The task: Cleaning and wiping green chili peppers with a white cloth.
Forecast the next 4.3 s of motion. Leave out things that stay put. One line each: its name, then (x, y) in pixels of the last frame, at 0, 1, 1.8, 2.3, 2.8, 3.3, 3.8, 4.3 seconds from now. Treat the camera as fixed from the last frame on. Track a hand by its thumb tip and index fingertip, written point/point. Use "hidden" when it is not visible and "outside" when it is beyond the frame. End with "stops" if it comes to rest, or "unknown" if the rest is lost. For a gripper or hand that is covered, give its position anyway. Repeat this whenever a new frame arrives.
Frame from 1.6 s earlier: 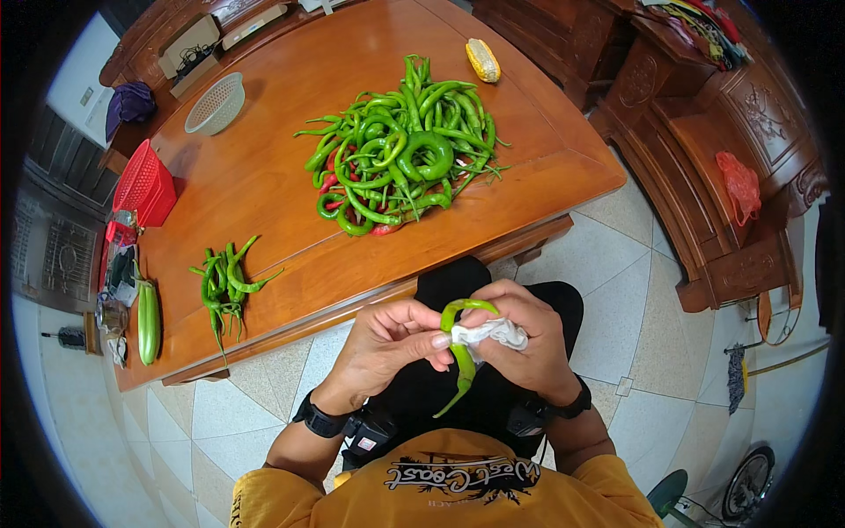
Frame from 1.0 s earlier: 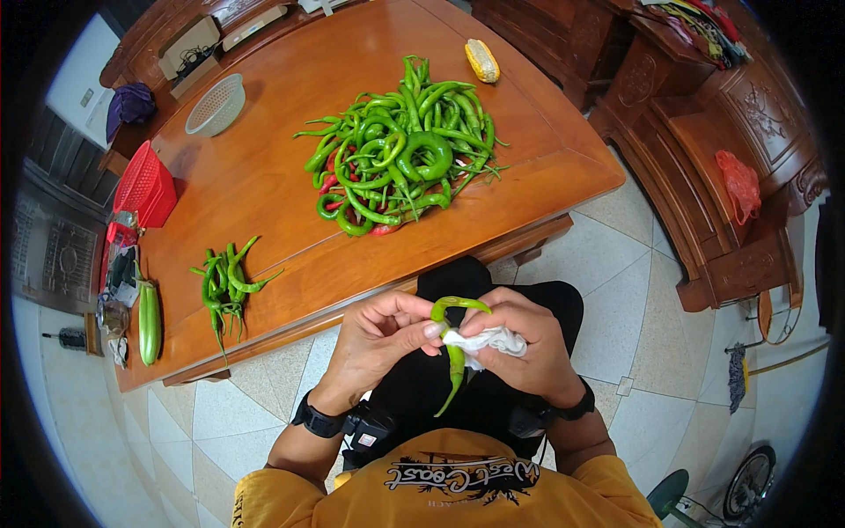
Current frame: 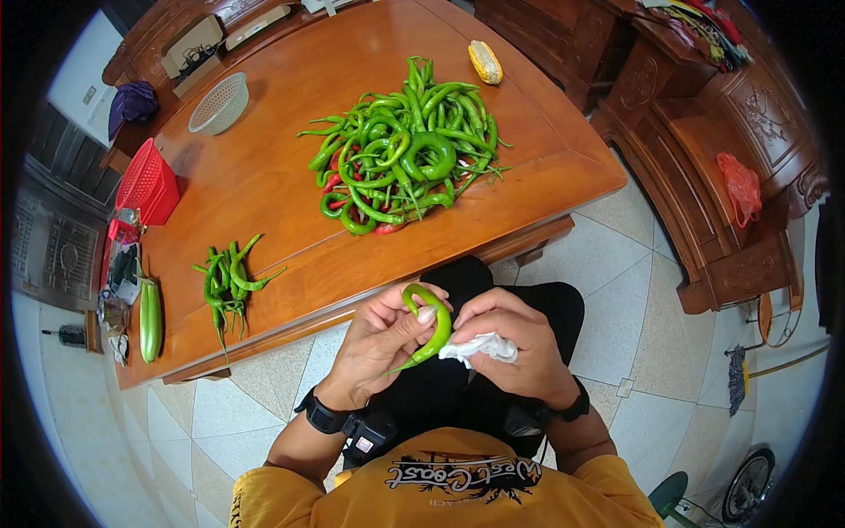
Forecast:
white cloth: (481, 348) (532, 302) (492, 324) (474, 351) (484, 342) (479, 335) (476, 336) (483, 335)
curved green chili pepper: (441, 325) (461, 339) (460, 340) (441, 320) (390, 307) (235, 274) (231, 276) (226, 274)
left hand: (429, 313)/(441, 294) (446, 335)/(444, 325) (454, 337)/(444, 329) (438, 320)/(428, 309) (384, 298)/(372, 289) (227, 269)/(225, 268) (225, 275)/(215, 266) (334, 245)/(329, 231)
right hand: (468, 354)/(459, 338) (515, 300)/(519, 282) (484, 322)/(478, 304) (467, 357)/(459, 342) (481, 346)/(470, 336) (475, 337)/(462, 325) stops

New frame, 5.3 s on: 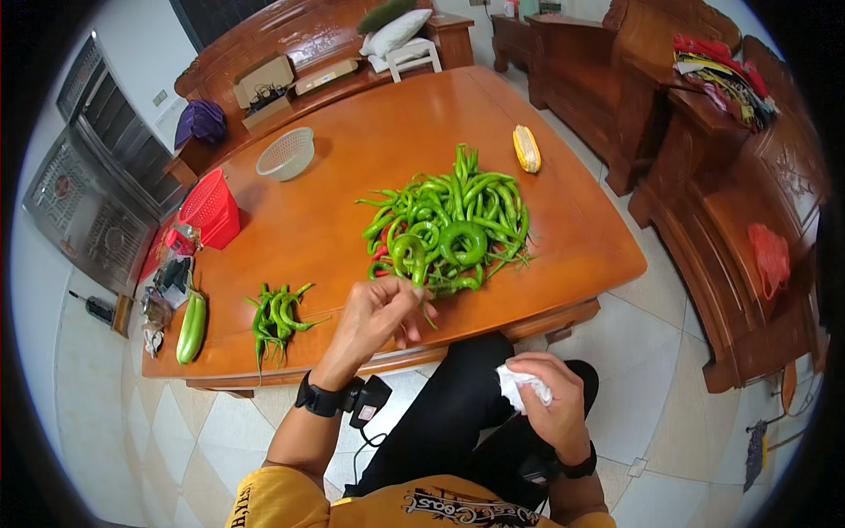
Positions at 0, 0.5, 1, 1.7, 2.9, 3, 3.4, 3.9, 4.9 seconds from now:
white cloth: (523, 387) (483, 401) (489, 409) (529, 388) (525, 387) (532, 383) (511, 396) stops
looped green chili pepper: (415, 257) (494, 348) (496, 356) (502, 369) (497, 375) (499, 374) (499, 373) (504, 362) (503, 379)
left hand: (414, 286)/(422, 301) (467, 388)/(483, 391) (467, 391)/(488, 393) (478, 400)/(495, 401) (478, 405)/(485, 401) (477, 408)/(483, 402) (480, 406)/(481, 405) (478, 398)/(486, 396) (476, 399)/(483, 398)
right hand: (521, 381)/(513, 364) (472, 397)/(467, 379) (478, 402)/(471, 387) (521, 379)/(515, 367) (506, 384)/(513, 375) (515, 376)/(523, 369) (498, 389)/(505, 382) (502, 394)/(504, 385) (505, 385)/(507, 354)

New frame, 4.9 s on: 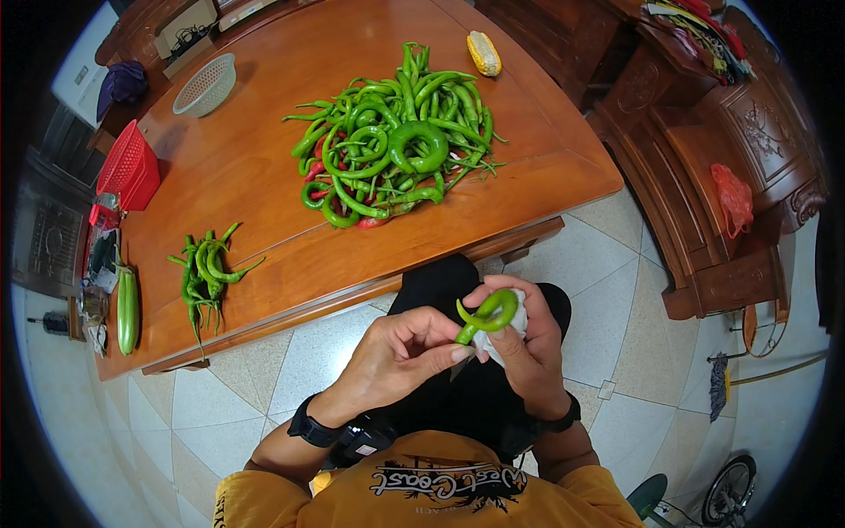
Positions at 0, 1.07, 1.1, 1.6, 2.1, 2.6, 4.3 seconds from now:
white cloth: (502, 326) (508, 324) (508, 323) (504, 331) (512, 327) (480, 328) (500, 317)
looped green chili pepper: (491, 315) (489, 321) (489, 324) (491, 323) (476, 323) (451, 312) (460, 302)
left hand: (460, 343)/(467, 339) (462, 350)/(466, 344) (461, 350)/(464, 344) (456, 351)/(476, 362) (452, 348)/(455, 345) (437, 338)/(432, 327) (460, 361)/(439, 355)
right hand: (492, 322)/(489, 282) (506, 322)/(501, 274) (505, 323)/(502, 272) (497, 329)/(488, 279) (499, 329)/(494, 284) (483, 333)/(464, 304) (489, 321)/(494, 302)

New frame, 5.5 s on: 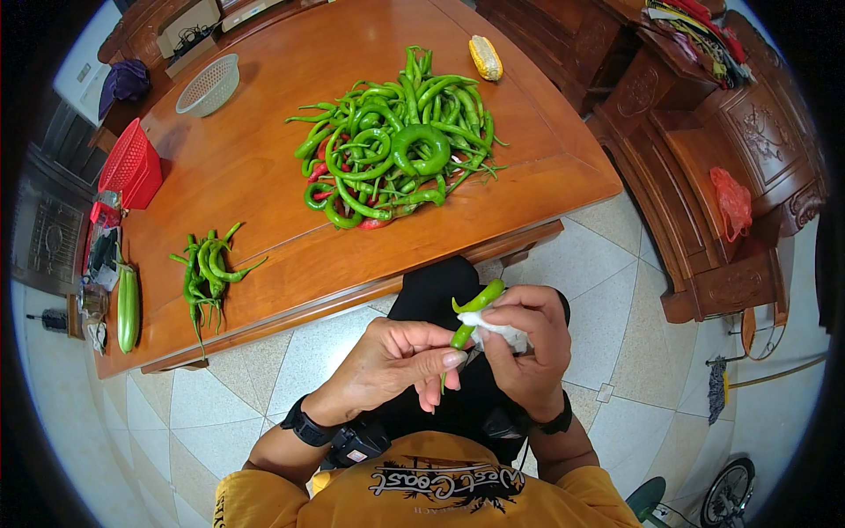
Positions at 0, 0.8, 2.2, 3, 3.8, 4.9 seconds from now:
white cloth: (496, 330) (479, 332) (508, 326) (507, 335) (512, 334) (496, 358)
looped green chili pepper: (478, 309) (480, 285) (476, 302) (486, 317) (477, 300) (477, 307)
left hand: (454, 353)/(468, 350) (448, 347)/(468, 331) (448, 358)/(473, 345) (452, 369)/(479, 362) (442, 336)/(467, 336) (437, 348)/(466, 365)
right hand: (487, 328)/(489, 313) (477, 341)/(474, 326) (493, 331)/(497, 315) (493, 332)/(497, 311) (500, 338)/(506, 320) (492, 344)/(476, 331)

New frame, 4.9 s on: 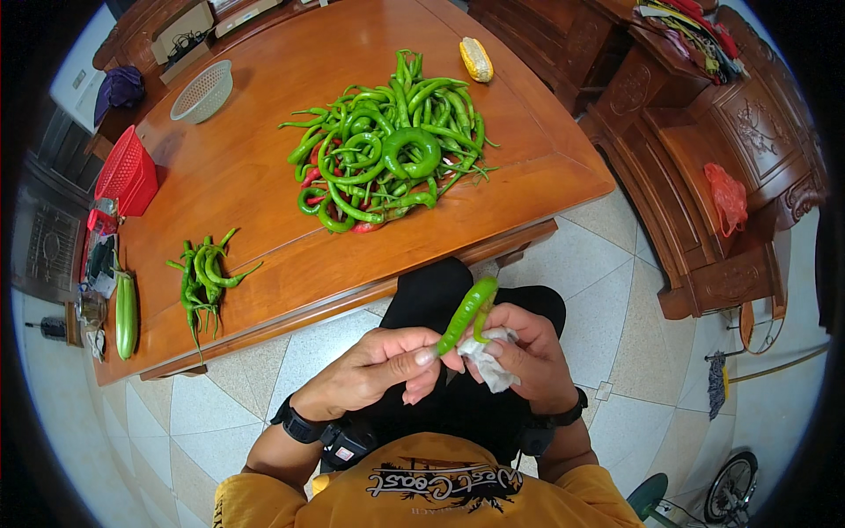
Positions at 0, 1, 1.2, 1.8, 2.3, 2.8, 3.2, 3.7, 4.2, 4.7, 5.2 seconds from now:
white cloth: (490, 358) (465, 344) (501, 313) (485, 323) (484, 314) (492, 316) (517, 317) (508, 335) (523, 319) (478, 308) (468, 326)
looped green chili pepper: (470, 308) (471, 297) (468, 301) (464, 304) (454, 322) (462, 304) (470, 309) (465, 319) (473, 324) (445, 308) (442, 315)
left hand: (431, 349)/(460, 366) (433, 342)/(445, 349) (441, 349)/(449, 347) (438, 350)/(437, 346) (434, 347)/(435, 342) (431, 339)/(431, 335) (433, 341)/(435, 332) (429, 329)/(446, 341) (442, 344)/(449, 336) (424, 325)/(431, 314) (433, 333)/(440, 321)
right hand: (486, 344)/(470, 332) (467, 353)/(460, 339) (495, 320)/(490, 306) (480, 327)/(474, 310) (480, 326)/(478, 309) (488, 324)/(484, 309) (505, 311)/(513, 285) (491, 334)/(495, 304) (531, 320)/(537, 286) (479, 329)/(474, 294) (472, 339)/(458, 318)

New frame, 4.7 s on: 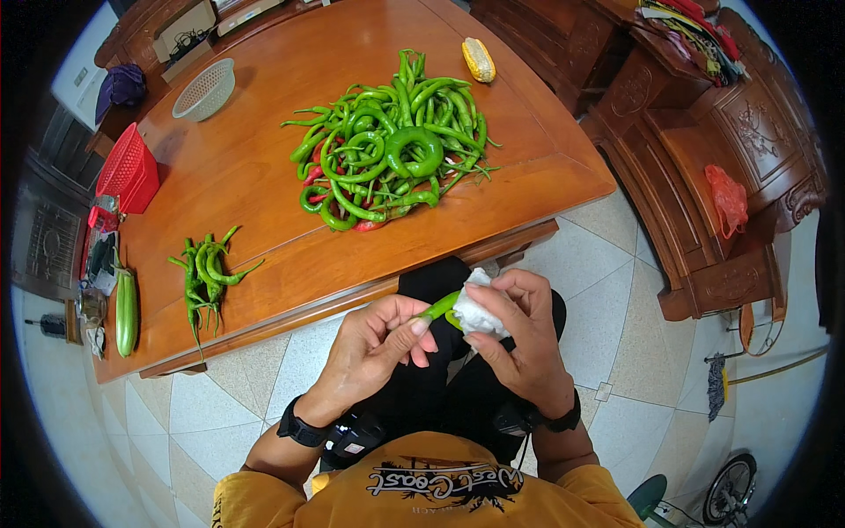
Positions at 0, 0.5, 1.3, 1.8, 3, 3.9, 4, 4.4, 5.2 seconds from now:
white cloth: (479, 306) (469, 324) (489, 319) (517, 299) (497, 325) (486, 331) (502, 323) (482, 339) (485, 340)
looped green chili pepper: (446, 306) (442, 314) (454, 302) (460, 289) (457, 291) (463, 304) stops
left hand: (425, 324)/(432, 313) (434, 332)/(440, 320) (434, 332)/(437, 317) (432, 324)/(437, 311) (445, 343)/(443, 329) (436, 337)/(454, 325) (438, 340)/(455, 328) (441, 338)/(454, 328) (443, 342)/(440, 325)
right hand: (479, 327)/(475, 293) (473, 338)/(459, 316) (491, 324)/(492, 299) (513, 303)/(523, 276) (486, 327)/(503, 310) (476, 332)/(485, 313) (487, 319)/(501, 302) (476, 335)/(482, 320) (474, 339)/(482, 320)

